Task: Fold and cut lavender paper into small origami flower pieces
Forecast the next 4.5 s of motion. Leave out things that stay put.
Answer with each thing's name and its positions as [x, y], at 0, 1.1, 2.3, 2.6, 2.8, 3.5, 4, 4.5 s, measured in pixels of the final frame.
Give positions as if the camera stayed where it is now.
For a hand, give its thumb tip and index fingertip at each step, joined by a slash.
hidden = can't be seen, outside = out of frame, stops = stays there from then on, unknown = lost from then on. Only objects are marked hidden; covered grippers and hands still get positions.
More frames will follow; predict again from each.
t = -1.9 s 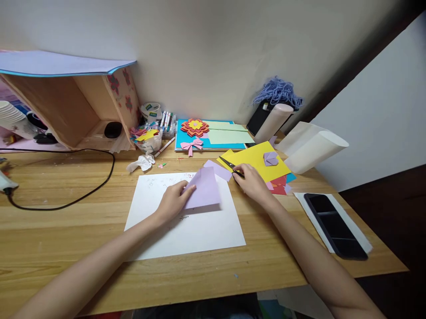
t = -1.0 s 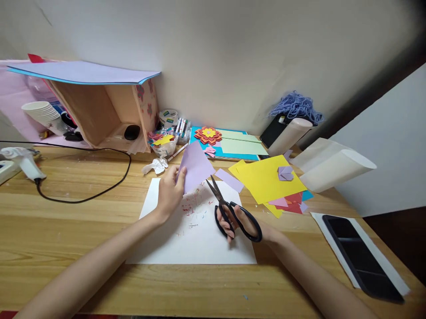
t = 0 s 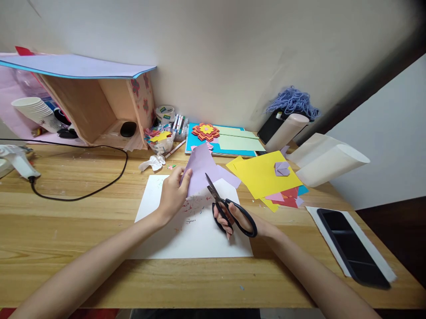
lavender paper square: [201, 170] [200, 169] [206, 177] [206, 177] [205, 177] [205, 184] [202, 190] [203, 194]
left hand: [191, 171]/[190, 179] [190, 169]/[190, 177] [199, 175]/[198, 183] [199, 175]/[199, 184] [200, 176]/[199, 184] [202, 178]/[202, 187] [197, 176]/[193, 188] [199, 178]/[195, 191]
right hand: [229, 203]/[216, 218] [218, 210]/[221, 216] [225, 208]/[217, 218] [220, 208]/[218, 217] [221, 208]/[218, 217] [218, 206]/[218, 215] [222, 210]/[212, 221] [224, 208]/[212, 220]

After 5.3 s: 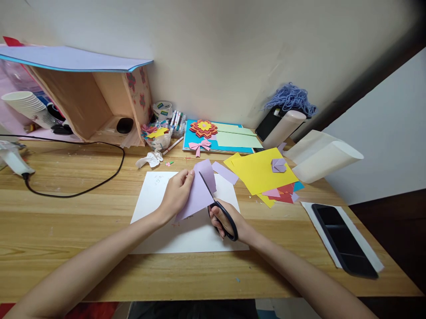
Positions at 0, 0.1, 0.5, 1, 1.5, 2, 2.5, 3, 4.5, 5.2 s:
lavender paper square: [196, 192] [196, 192] [198, 199] [198, 200] [199, 202] [197, 201] [194, 206] [216, 193] [202, 183] [201, 186]
black scissors: [216, 207] [216, 207] [217, 209] [218, 209] [218, 207] [225, 191] [240, 175] [245, 173] [247, 178] [247, 178]
lavender paper offcut strip: hidden hidden hidden hidden hidden [208, 188] [208, 188] [212, 167] stops
left hand: [194, 172]/[189, 185] [193, 171]/[188, 184] [199, 175]/[195, 187] [198, 174]/[193, 188] [201, 176]/[196, 190] [199, 178]/[192, 192] [195, 180]/[197, 191] [214, 171]/[219, 179] [196, 184]/[199, 182] [203, 191]/[201, 184]
right hand: [211, 206]/[211, 214] [212, 207]/[211, 215] [218, 206]/[212, 220] [211, 208]/[210, 217] [215, 207]/[207, 214] [218, 190]/[222, 200] [238, 178]/[244, 182] [243, 176]/[248, 176] [214, 197]/[218, 201] [212, 204]/[210, 191]

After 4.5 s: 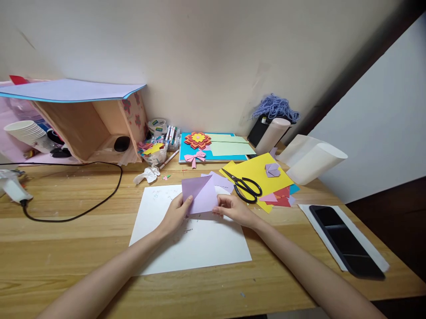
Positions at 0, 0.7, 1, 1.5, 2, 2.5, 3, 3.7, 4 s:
lavender paper square: [200, 195] [199, 198] [202, 202] [201, 213] [198, 209] [200, 212] stops
left hand: [193, 196]/[197, 194] [200, 203]/[199, 196] [195, 198]/[200, 197] [203, 206]/[201, 201] [204, 208]/[205, 212] [202, 201]/[199, 208] [201, 199]/[196, 211] stops
right hand: [212, 208]/[216, 212] [211, 216]/[208, 202] [216, 209]/[216, 211] [213, 215]/[211, 218] [208, 208]/[212, 213] stops

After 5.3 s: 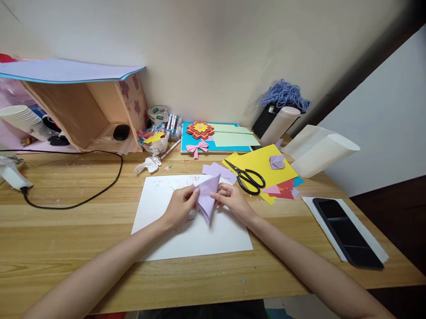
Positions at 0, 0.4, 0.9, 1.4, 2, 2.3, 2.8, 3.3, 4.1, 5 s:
left hand: [201, 189]/[197, 204] [201, 191]/[199, 203] [203, 192]/[198, 206] [203, 193]/[198, 208] [204, 194]/[198, 210] [203, 192]/[200, 208] [202, 190]/[199, 207] [201, 189]/[198, 206] [198, 185]/[195, 200] [212, 201]/[208, 202]
right hand: [210, 194]/[214, 196] [213, 190]/[218, 195] [219, 183]/[222, 189] [222, 179]/[221, 188] [224, 177]/[223, 190] [218, 186]/[214, 193] [209, 197]/[207, 200] [207, 207]/[202, 208] [208, 222]/[202, 210] [208, 201]/[207, 206]

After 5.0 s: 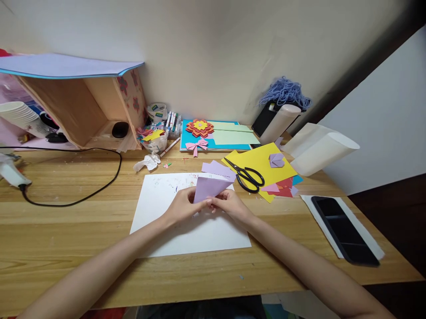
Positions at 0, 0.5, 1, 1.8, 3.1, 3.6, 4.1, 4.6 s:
lavender paper square: [208, 189] [209, 187] [207, 182] [205, 184] [211, 183] [215, 177] [205, 186] [204, 189]
left hand: [211, 199]/[208, 200] [209, 197]/[202, 205] [208, 193]/[203, 197] [207, 196]/[204, 199] [200, 192]/[197, 195] [192, 182]/[192, 185] [198, 180]/[208, 184] [198, 182]/[206, 183]
right hand: [207, 198]/[207, 203] [212, 192]/[214, 200] [224, 178]/[222, 180] [223, 183]/[226, 187] [219, 192]/[223, 194] [224, 184]/[226, 186] [218, 195]/[208, 188] [213, 197]/[209, 188]

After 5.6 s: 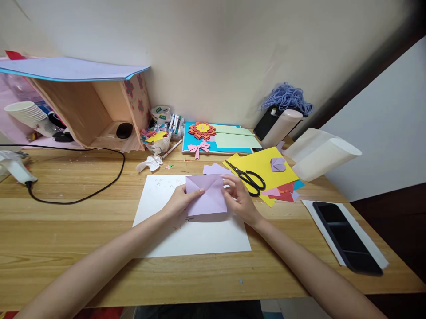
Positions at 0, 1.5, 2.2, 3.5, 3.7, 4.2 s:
left hand: [207, 190]/[205, 188] [205, 191]/[206, 185] [208, 194]/[204, 193] [202, 188]/[200, 194] [202, 188]/[199, 196] [201, 187]/[197, 196]
right hand: [224, 192]/[218, 179] [216, 191]/[216, 195] [216, 191]/[222, 194] [215, 191]/[222, 194] [215, 191]/[222, 194] [218, 188]/[225, 188]

